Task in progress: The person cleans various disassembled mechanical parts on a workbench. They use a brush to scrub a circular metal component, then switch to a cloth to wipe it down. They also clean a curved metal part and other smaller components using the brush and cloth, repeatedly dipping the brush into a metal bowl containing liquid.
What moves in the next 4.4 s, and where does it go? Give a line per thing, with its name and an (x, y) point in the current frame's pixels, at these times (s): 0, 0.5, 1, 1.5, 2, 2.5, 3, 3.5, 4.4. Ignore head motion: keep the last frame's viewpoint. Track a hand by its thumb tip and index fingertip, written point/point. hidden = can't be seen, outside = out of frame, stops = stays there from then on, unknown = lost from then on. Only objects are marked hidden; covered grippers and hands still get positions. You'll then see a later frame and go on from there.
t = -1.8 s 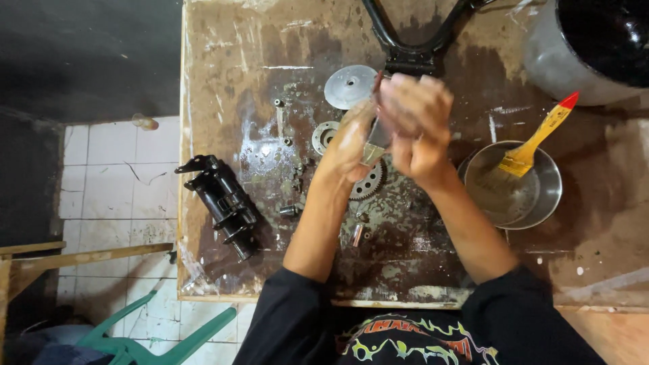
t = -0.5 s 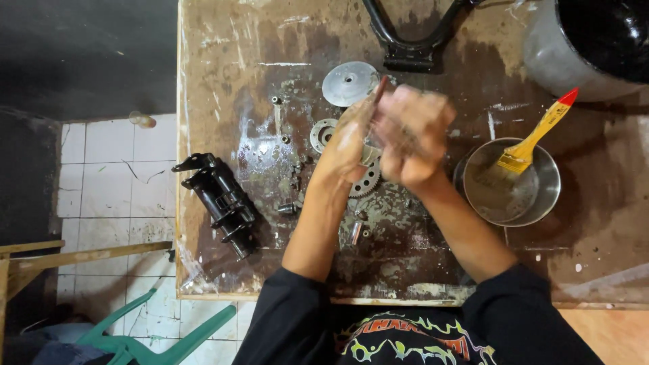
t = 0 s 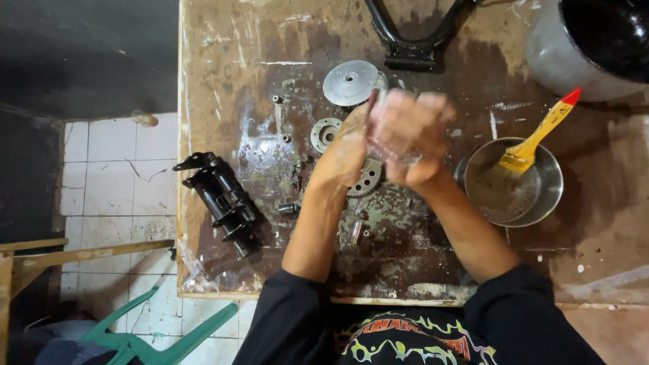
curved metal brake shoe: (373, 132) (391, 149) (402, 152) (405, 152) (374, 136) (373, 106) (378, 91) (385, 111) (365, 90)
reddish-brown piece of sandpaper: (380, 124) (408, 109) (426, 103) (431, 102) (373, 144) (356, 145) (392, 74) (378, 66) (378, 133)
left hand: (373, 114)/(396, 107) (387, 126)/(406, 122) (395, 145)/(415, 144) (389, 154)/(408, 158) (372, 123)/(391, 106) (379, 128)/(395, 97) (385, 102)/(393, 95) (383, 119)/(389, 115) (368, 112)/(362, 114)
right hand: (388, 145)/(375, 129) (405, 143)/(390, 119) (437, 132)/(409, 95) (420, 135)/(411, 112) (379, 163)/(372, 144) (363, 167)/(348, 141) (397, 100)/(381, 64) (392, 88)/(362, 72) (396, 153)/(384, 115)

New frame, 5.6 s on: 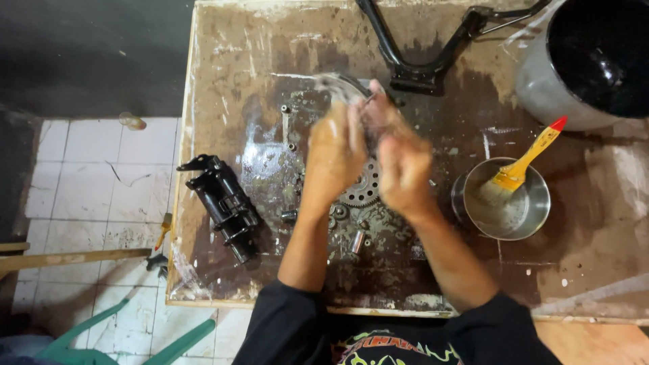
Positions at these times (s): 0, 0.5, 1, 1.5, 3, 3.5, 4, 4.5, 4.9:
curved metal brake shoe: (355, 95) (364, 131) (357, 107) (363, 133) (409, 109) (455, 104) (382, 93) (387, 87) (367, 97)
reddish-brown piece of sandpaper: (375, 122) (362, 105) (352, 110) (356, 111) (416, 73) (493, 52) (511, 133) (482, 185) (505, 162)
left hand: (366, 112)/(361, 106) (355, 97)/(376, 93) (359, 105)/(374, 84) (361, 119)/(378, 117) (414, 133)/(396, 131) (426, 137)/(415, 103) (327, 78)/(344, 70) (358, 82)/(357, 57) (349, 76)/(386, 73)
right hand: (382, 133)/(368, 103) (380, 121)/(357, 105) (370, 130)/(346, 108) (382, 130)/(351, 109) (430, 94)/(407, 100) (510, 75)/(491, 54) (521, 144)/(525, 149) (482, 202)/(485, 196) (501, 174)/(501, 174)

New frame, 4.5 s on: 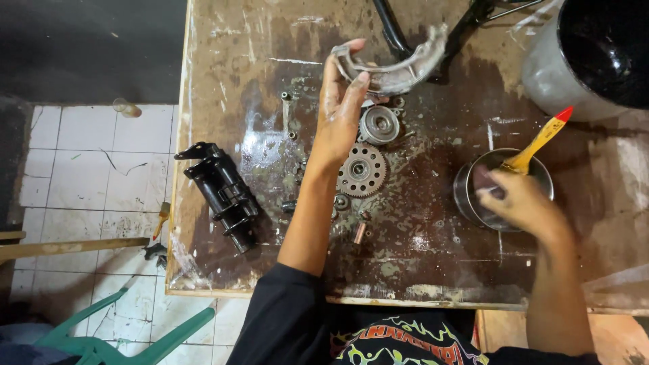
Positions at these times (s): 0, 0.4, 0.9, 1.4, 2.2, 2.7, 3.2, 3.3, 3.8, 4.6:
curved metal brake shoe: (393, 78) (371, 89) (406, 118) (414, 107) (392, 89) (397, 89) (412, 95) (402, 105) (389, 101) (427, 113)
reddish-brown piece of sandpaper: (484, 179) (509, 157) (408, 114) (426, 108) (407, 120) (420, 88) (418, 111) (405, 118) (423, 78) (451, 72)
left hand: (363, 72)/(363, 46) (354, 66)/(391, 63) (401, 92)/(423, 92) (411, 89)/(434, 86) (379, 77)/(400, 65) (385, 79)/(402, 69) (404, 89)/(412, 80) (395, 86)/(412, 92) (373, 81)/(391, 103) (435, 142)/(446, 107)
right hand: (484, 196)/(486, 190) (504, 169)/(505, 169) (427, 136)/(406, 116) (434, 138)/(425, 102) (408, 135)/(400, 111) (410, 118)/(406, 88) (418, 127)/(413, 100) (417, 136)/(410, 113) (418, 103)/(424, 66) (469, 80)/(451, 72)

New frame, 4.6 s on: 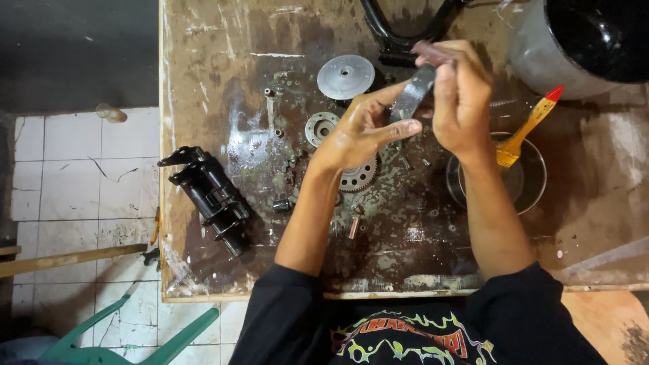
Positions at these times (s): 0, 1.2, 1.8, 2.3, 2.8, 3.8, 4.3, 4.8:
curved metal brake shoe: (410, 99) (400, 77) (401, 75) (386, 67) (368, 65) (401, 84) (373, 81) (372, 82)
reddish-brown piece of sandpaper: (432, 54) (428, 45) (389, 116) (379, 108) (401, 71) (406, 45) (371, 104) (377, 98)
left hand: (421, 129)/(430, 91) (368, 92)/(388, 96) (378, 119)/(379, 121) (372, 103)/(374, 110) (369, 77)/(391, 67) (403, 88)/(414, 89) (379, 83)/(393, 83) (374, 82)/(394, 78)
right hand: (451, 61)/(432, 53) (446, 65)/(431, 27) (394, 129)/(384, 109) (396, 121)/(384, 89) (403, 98)/(392, 57) (429, 69)/(390, 40) (391, 120)/(370, 85) (393, 114)/(390, 70)

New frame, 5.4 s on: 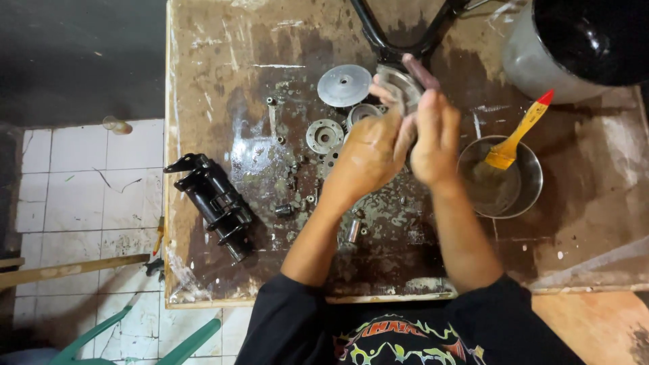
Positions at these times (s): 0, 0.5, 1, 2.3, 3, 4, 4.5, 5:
curved metal brake shoe: (404, 96) (420, 90) (379, 121) (381, 118) (381, 99) (354, 74) (343, 80) (348, 83)
reddish-brown piece of sandpaper: (421, 73) (441, 62) hidden (383, 98) (395, 63) (476, 181) hidden hidden
yellow paintbrush with red tip: (518, 134) (518, 134) (518, 134) (518, 134) (518, 134) (518, 134) (492, 138) (547, 164)
left hand: (414, 125)/(405, 124) (415, 129)/(405, 92) (362, 99)/(376, 117) (360, 96)/(383, 133) (360, 84)/(375, 119) (352, 75)/(362, 91) (324, 69)/(368, 62) (329, 73)/(372, 63)
right hand: (430, 98)/(413, 64) (450, 81)/(425, 56) (401, 119)/(387, 89) (386, 116)/(374, 95) (392, 98)/(378, 63) (468, 184)/(471, 169) (473, 160)/(497, 156) (542, 156)/(543, 147)

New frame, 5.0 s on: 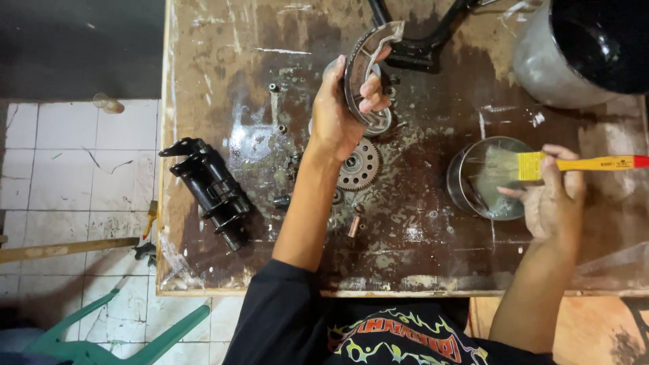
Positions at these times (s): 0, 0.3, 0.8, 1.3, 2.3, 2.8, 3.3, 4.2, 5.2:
curved metal brake shoe: (360, 69) (367, 71) (362, 71) (391, 86) (372, 61) (364, 58) (365, 66) (367, 71) (396, 82)
yellow paintbrush with red tip: (563, 164) (577, 166) (591, 151) (503, 58) (453, 108) (425, 81) (419, 65) (433, 109) (470, 78)
left hand: (341, 57)/(387, 48) (348, 58)/(386, 51) (346, 60)/(387, 53) (376, 66)/(403, 79) (348, 47)/(389, 57) (340, 49)/(374, 44) (342, 53)/(373, 58) (345, 52)/(378, 59) (377, 65)/(403, 65)
right hand: (551, 156)/(552, 147) (541, 160)/(533, 150) (565, 146)/(566, 136) (431, 58)/(439, 41) (395, 100)/(403, 75) (391, 80)/(393, 77) (390, 82)/(391, 81) (387, 102)/(391, 93) (411, 85)/(414, 78)

